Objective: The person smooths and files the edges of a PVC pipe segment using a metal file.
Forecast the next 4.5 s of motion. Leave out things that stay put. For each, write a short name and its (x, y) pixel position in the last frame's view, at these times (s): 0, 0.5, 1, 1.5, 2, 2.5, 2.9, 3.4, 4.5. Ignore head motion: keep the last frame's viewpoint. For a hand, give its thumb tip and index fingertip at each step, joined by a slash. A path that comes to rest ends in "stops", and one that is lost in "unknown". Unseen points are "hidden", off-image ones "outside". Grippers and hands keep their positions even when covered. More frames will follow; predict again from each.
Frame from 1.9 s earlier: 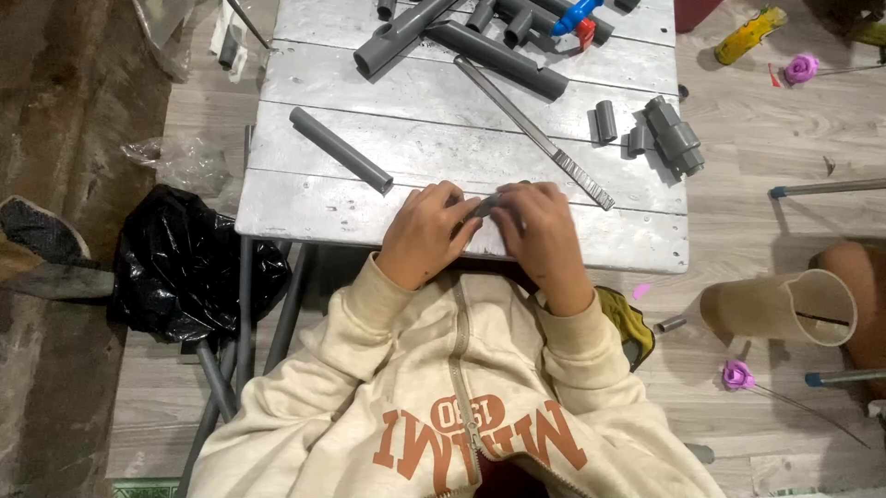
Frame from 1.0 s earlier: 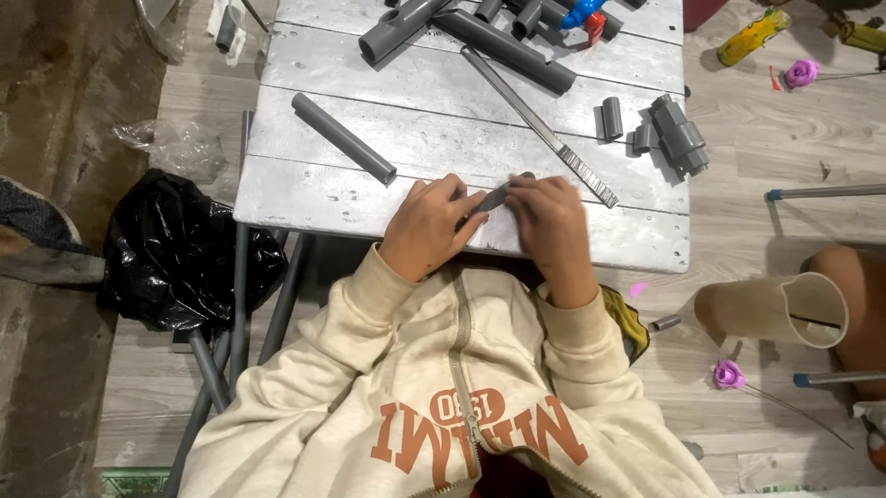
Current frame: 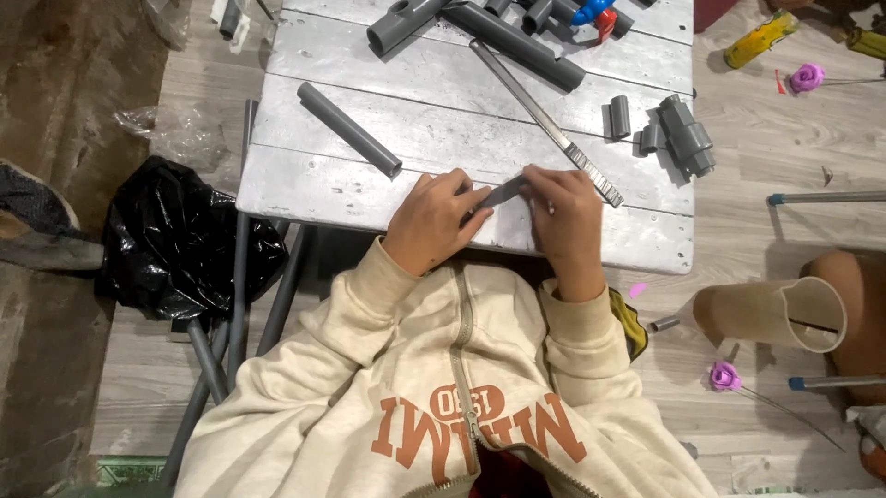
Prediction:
left hand: (489, 214)/(488, 190) (488, 215)/(489, 192) (487, 213)/(484, 192) (477, 216)/(485, 186) (469, 222)/(485, 186) (469, 220)/(488, 177) (467, 219)/(486, 179) (470, 220)/(494, 172) (470, 220)/(496, 169)
right hand: (527, 188)/(526, 168) (506, 201)/(503, 183) (498, 204)/(496, 185) (519, 195)/(515, 180) (525, 187)/(529, 169) (495, 206)/(497, 188) (526, 184)/(532, 170) (511, 186)/(518, 171) (490, 204)/(497, 188)

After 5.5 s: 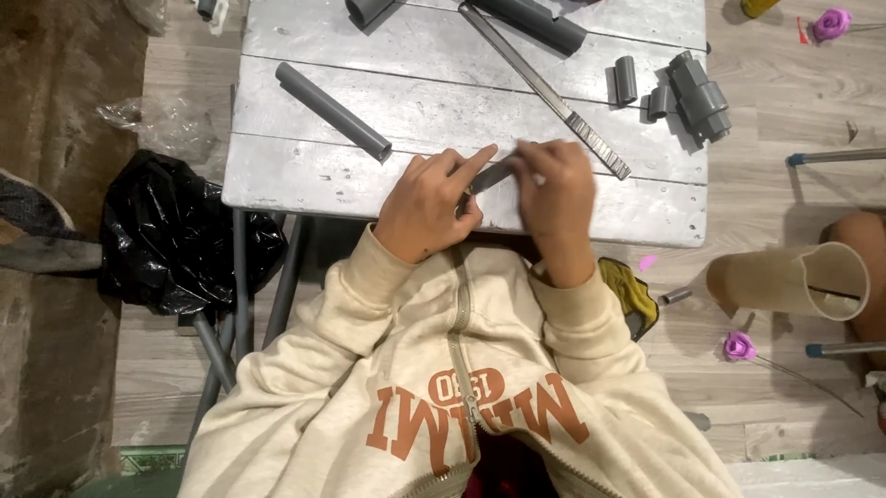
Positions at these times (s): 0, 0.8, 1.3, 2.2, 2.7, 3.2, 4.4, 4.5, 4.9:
short gray PVC pipe segment: hidden hidden (523, 167) (565, 172) (574, 197) (545, 189) hidden hidden hidden
left hand: (465, 199)/(493, 143) (469, 201)/(495, 145) (466, 200)/(495, 145) (468, 199)/(494, 142) (500, 430)/(476, 440) (542, 352)/(531, 361) (486, 188)/(477, 174) stops
right hand: (512, 161)/(520, 143) (485, 191)/(486, 171) (518, 169)/(522, 151) (567, 174)/(563, 158) (599, 199)/(574, 183) (545, 189)/(553, 184) (505, 172)/(505, 171) (526, 163)/(530, 159) (515, 175)/(516, 155)

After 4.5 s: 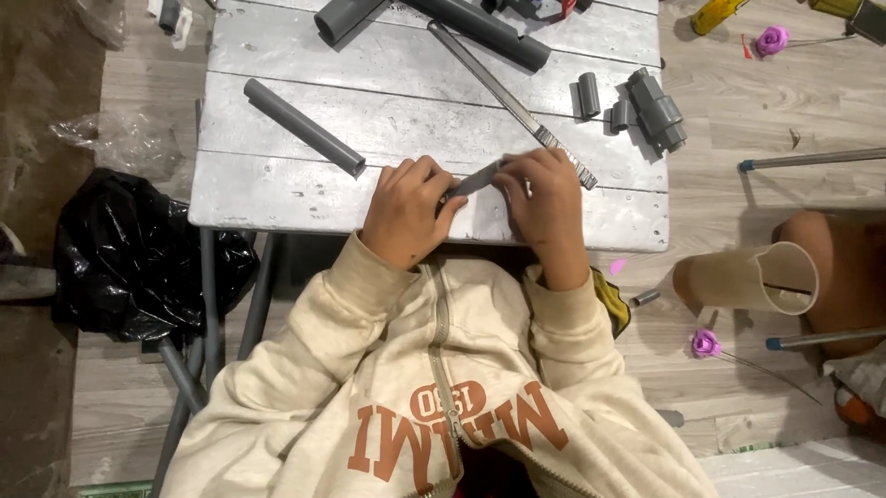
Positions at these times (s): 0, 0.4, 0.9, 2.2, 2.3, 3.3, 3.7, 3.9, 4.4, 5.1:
short gray PVC pipe segment: hidden hidden hidden (505, 179) (507, 179) (532, 173) (546, 179) (540, 177) (525, 178) (503, 180)
right hand: (501, 176)/(505, 172) (491, 188)/(491, 170) (495, 174)/(495, 158) (504, 180)/(501, 161) (486, 192)/(484, 171) (527, 176)/(529, 154) (565, 171)/(546, 164) (558, 173)/(547, 163) (487, 185)/(489, 172) (501, 178)/(502, 164)

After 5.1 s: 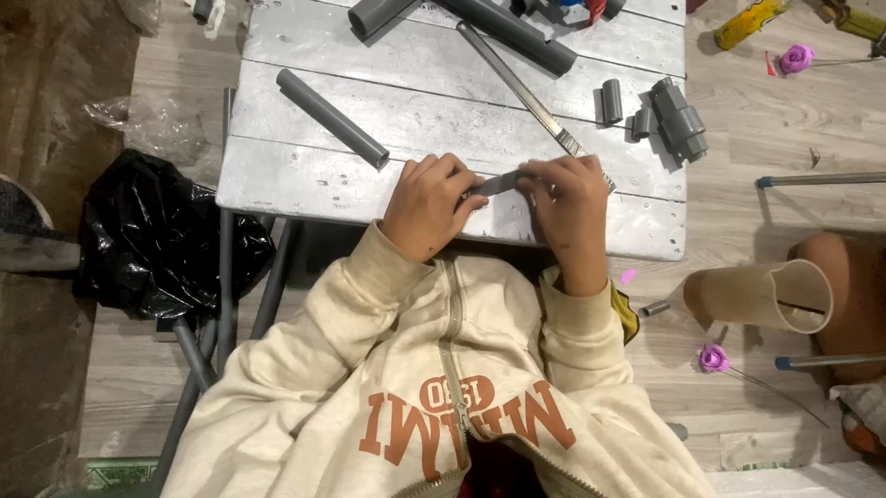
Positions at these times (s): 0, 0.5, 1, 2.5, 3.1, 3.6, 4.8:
right hand: (524, 179)/(525, 165) (510, 181)/(511, 166) (515, 195)/(520, 180) (532, 182)/(535, 168) (527, 181)/(532, 169) (501, 199)/(503, 183) (531, 185)/(534, 166)

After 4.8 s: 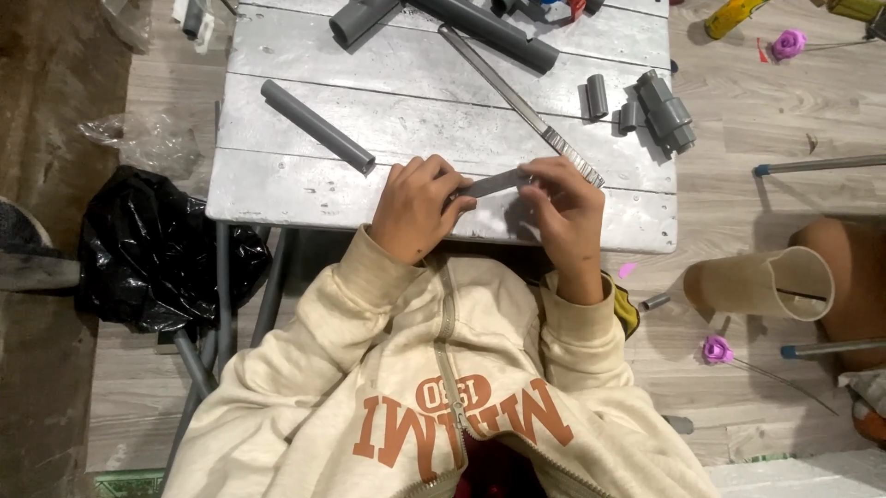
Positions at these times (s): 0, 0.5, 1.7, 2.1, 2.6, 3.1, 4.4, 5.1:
short gray PVC pipe segment: (533, 183) (552, 197) hidden hidden hidden hidden hidden hidden
right hand: (521, 188)/(523, 168) (572, 201)/(562, 189) (490, 191)/(486, 169) (500, 190)/(496, 166) (493, 195)/(493, 177) (502, 178)/(500, 164) (498, 185)/(496, 167) (507, 187)/(506, 169)

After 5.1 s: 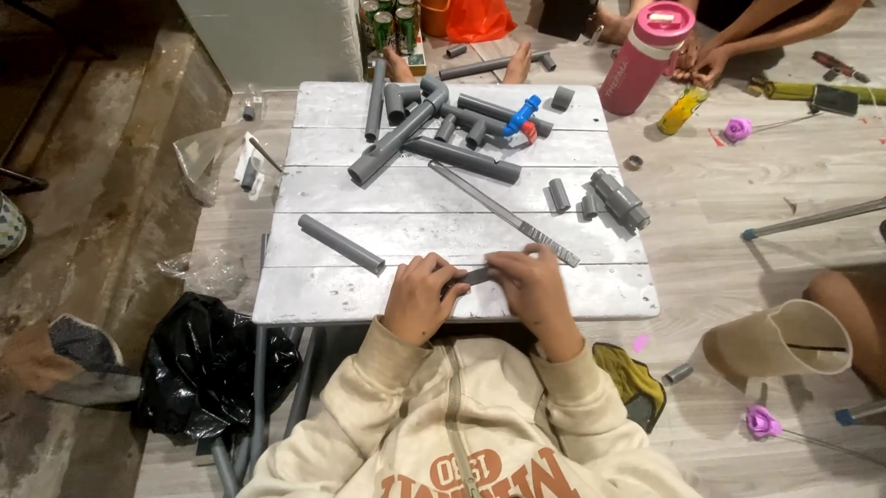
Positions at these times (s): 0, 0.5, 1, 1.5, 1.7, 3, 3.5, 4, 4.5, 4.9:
right hand: (492, 272)/(488, 257) (483, 289)/(479, 272) (494, 271)/(492, 258) (477, 291)/(473, 271) (495, 283)/(494, 266) (499, 286)/(495, 264) (486, 281)/(480, 263) (486, 291)/(483, 271) (500, 275)/(498, 262) (483, 293)/(477, 272)

